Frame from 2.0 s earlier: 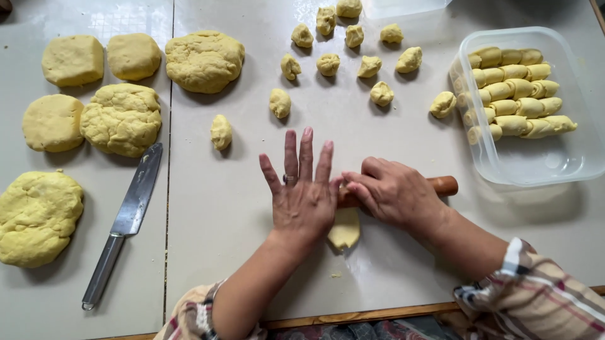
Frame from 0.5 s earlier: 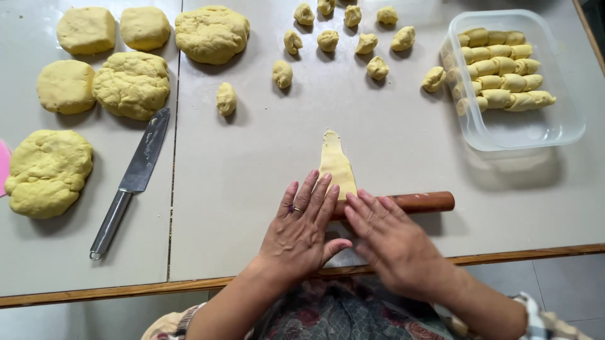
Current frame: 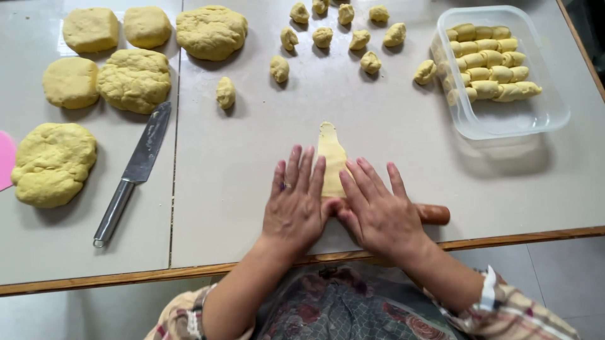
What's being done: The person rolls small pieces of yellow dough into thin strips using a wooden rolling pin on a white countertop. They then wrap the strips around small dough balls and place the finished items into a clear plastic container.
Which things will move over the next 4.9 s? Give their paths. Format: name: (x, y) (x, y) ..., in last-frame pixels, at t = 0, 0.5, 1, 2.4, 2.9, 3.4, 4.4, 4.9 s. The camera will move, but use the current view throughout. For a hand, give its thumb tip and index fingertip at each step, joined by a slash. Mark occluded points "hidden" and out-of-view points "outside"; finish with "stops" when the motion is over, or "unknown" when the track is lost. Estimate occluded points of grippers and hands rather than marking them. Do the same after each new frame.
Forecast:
brown wooden rolling pin: (367, 210) (369, 179) (355, 176) (355, 177) (345, 157) (340, 145) (345, 115) (351, 143)
left hand: (342, 200)/(322, 159) (328, 184)/(317, 135) (326, 159)/(308, 133) (327, 197)/(311, 160) (330, 155)/(302, 122) (321, 114)/(296, 91) (287, 46)/(264, 6) (310, 101)/(300, 64)
right hand: (337, 211)/(338, 170) (369, 189)/(354, 163) (337, 175)/(338, 140) (364, 189)/(361, 157) (337, 160)/(339, 121) (335, 123)/(330, 97) (329, 93)/(333, 75) (344, 153)/(345, 136)

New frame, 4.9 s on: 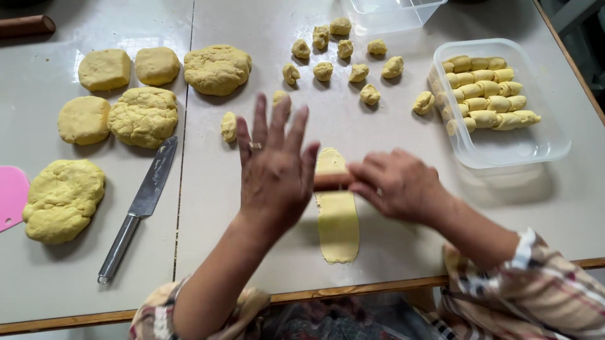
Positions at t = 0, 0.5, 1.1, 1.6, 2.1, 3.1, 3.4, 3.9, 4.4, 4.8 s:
brown wooden rolling pin: (356, 179) (354, 216) (349, 188) (348, 184) (345, 165) (348, 196) (346, 195) (352, 230) (351, 236) (354, 272)
left hand: (316, 144)/(307, 108) (339, 210)/(319, 169) (319, 139)/(298, 108) (337, 179)/(316, 139) (337, 131)/(312, 104) (339, 230)/(320, 180) (329, 167)/(310, 139) (338, 262)/(314, 211) (337, 218)/(315, 184) (344, 309)/(321, 256)
right hand: (350, 189)/(351, 171) (347, 234)/(350, 182) (340, 167)/(338, 138) (346, 190)/(346, 147) (338, 141)/(337, 116) (345, 232)/(345, 186) (343, 174)/(343, 145) (343, 258)/(346, 211) (341, 225)/(339, 194) (360, 286)/(349, 258)

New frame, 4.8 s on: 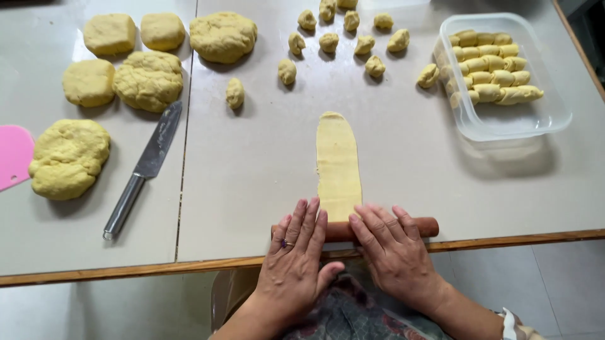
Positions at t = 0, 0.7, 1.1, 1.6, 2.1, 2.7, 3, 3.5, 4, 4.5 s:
brown wooden rolling pin: (355, 230) (427, 124) stops
small piece of yellow dough: (338, 170) (340, 179) (337, 182) (339, 182) (338, 182) (338, 186) (338, 189) (338, 191) (338, 198) (338, 200)
left hand: (345, 264)/(323, 213) (337, 127)/(325, 106) (322, 125)/(322, 101) (333, 139)/(332, 116) (323, 132)/(309, 115) (307, 120)/(299, 97) (310, 120)/(302, 96) (308, 120)/(305, 99) (308, 119)/(304, 98) (304, 113)/(301, 95)
right hand: (361, 245)/(350, 217) (367, 127)/(354, 99) (354, 128)/(345, 94) (344, 131)/(335, 100) (334, 125)/(324, 102) (336, 118)/(315, 104) (335, 123)/(312, 119) (334, 136)/(317, 128) (340, 161)/(319, 151) (323, 159)/(317, 133)

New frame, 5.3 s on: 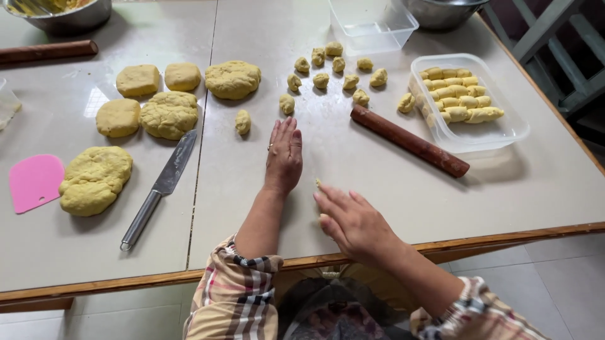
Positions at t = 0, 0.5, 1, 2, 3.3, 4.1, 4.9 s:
small piece of yellow dough: (340, 216) (341, 247) (325, 185) (360, 138) (342, 154) stops
left hand: (299, 133)/(296, 120) (297, 134)/(294, 120) (300, 136)/(297, 123) (342, 250)/(341, 200) (299, 153)/(332, 148) (307, 156)/(320, 179) (302, 151)/(320, 163)
right hand: (320, 222)/(312, 192) (342, 263)/(318, 244) (313, 160)/(307, 151) (366, 143)/(361, 137) (346, 162)/(340, 145) (355, 159)/(349, 145) (355, 159)/(347, 148)

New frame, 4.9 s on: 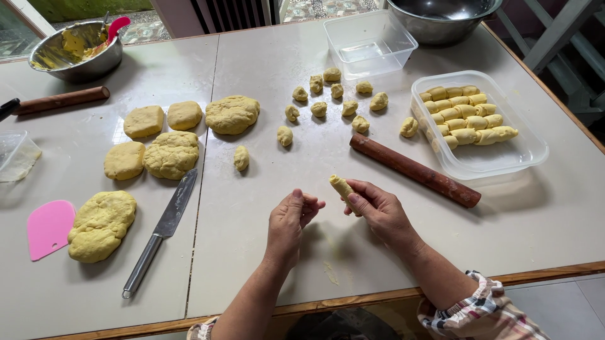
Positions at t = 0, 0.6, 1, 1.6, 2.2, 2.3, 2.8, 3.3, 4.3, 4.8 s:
brown wooden rolling pin: (414, 170) (414, 170) (414, 170) (414, 170) (412, 175) (411, 177) (402, 188) (402, 189) (368, 221) (364, 212)
small piece of yellow dough: (343, 191) (348, 200) (344, 192) (324, 204) (323, 213) (326, 213) (331, 215) stops
left hand: (296, 189)/(317, 199) (335, 200)/(346, 183) (341, 199)/(311, 159) (336, 192)/(322, 180) (331, 218)/(317, 204) (337, 216)/(321, 205) (339, 216)/(321, 195) (347, 220)/(325, 195) (334, 221)/(323, 190) (330, 205)/(316, 188)
right hand: (351, 195)/(344, 182) (350, 194)/(338, 186) (353, 189)/(342, 185) (374, 176)/(381, 153) (400, 180)/(397, 153) (399, 182)/(396, 158) (393, 196)/(385, 172) (394, 198)/(384, 172) (361, 232)/(344, 207) (348, 213)/(338, 187)

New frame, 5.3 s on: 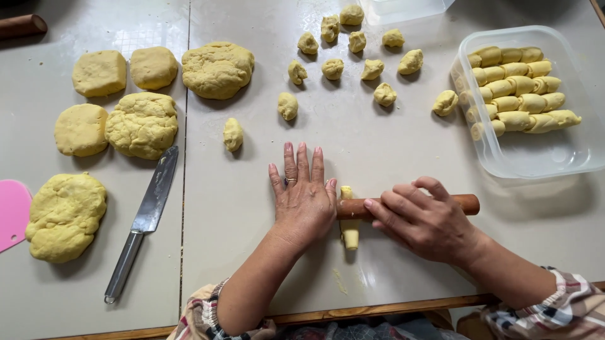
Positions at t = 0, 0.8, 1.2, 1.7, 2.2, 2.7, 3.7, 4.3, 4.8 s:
brown wooden rolling pin: (389, 207) (384, 183) (373, 160) (374, 202) (377, 230) (375, 243) (378, 288) (371, 239) (369, 211)
small piece of yellow dough: (349, 218) (350, 215) (345, 203) (347, 208) (351, 216) (349, 219) (349, 233) (351, 230) (352, 228)
left hand: (335, 180)/(318, 151) (339, 139)/(325, 106) (320, 99)/(311, 78) (353, 185)/(343, 164) (351, 211)/(336, 172) (353, 250)/(333, 208) (349, 313)/(339, 264) (356, 257)/(331, 208) (339, 182)/(316, 153)
right hand: (373, 226)/(368, 204) (371, 172)/(371, 166) (358, 159)/(365, 129) (352, 217)/(347, 182) (373, 216)/(370, 181) (371, 256)/(368, 219) (386, 308)/(377, 281) (367, 266)/(364, 217) (361, 243)/(352, 206)

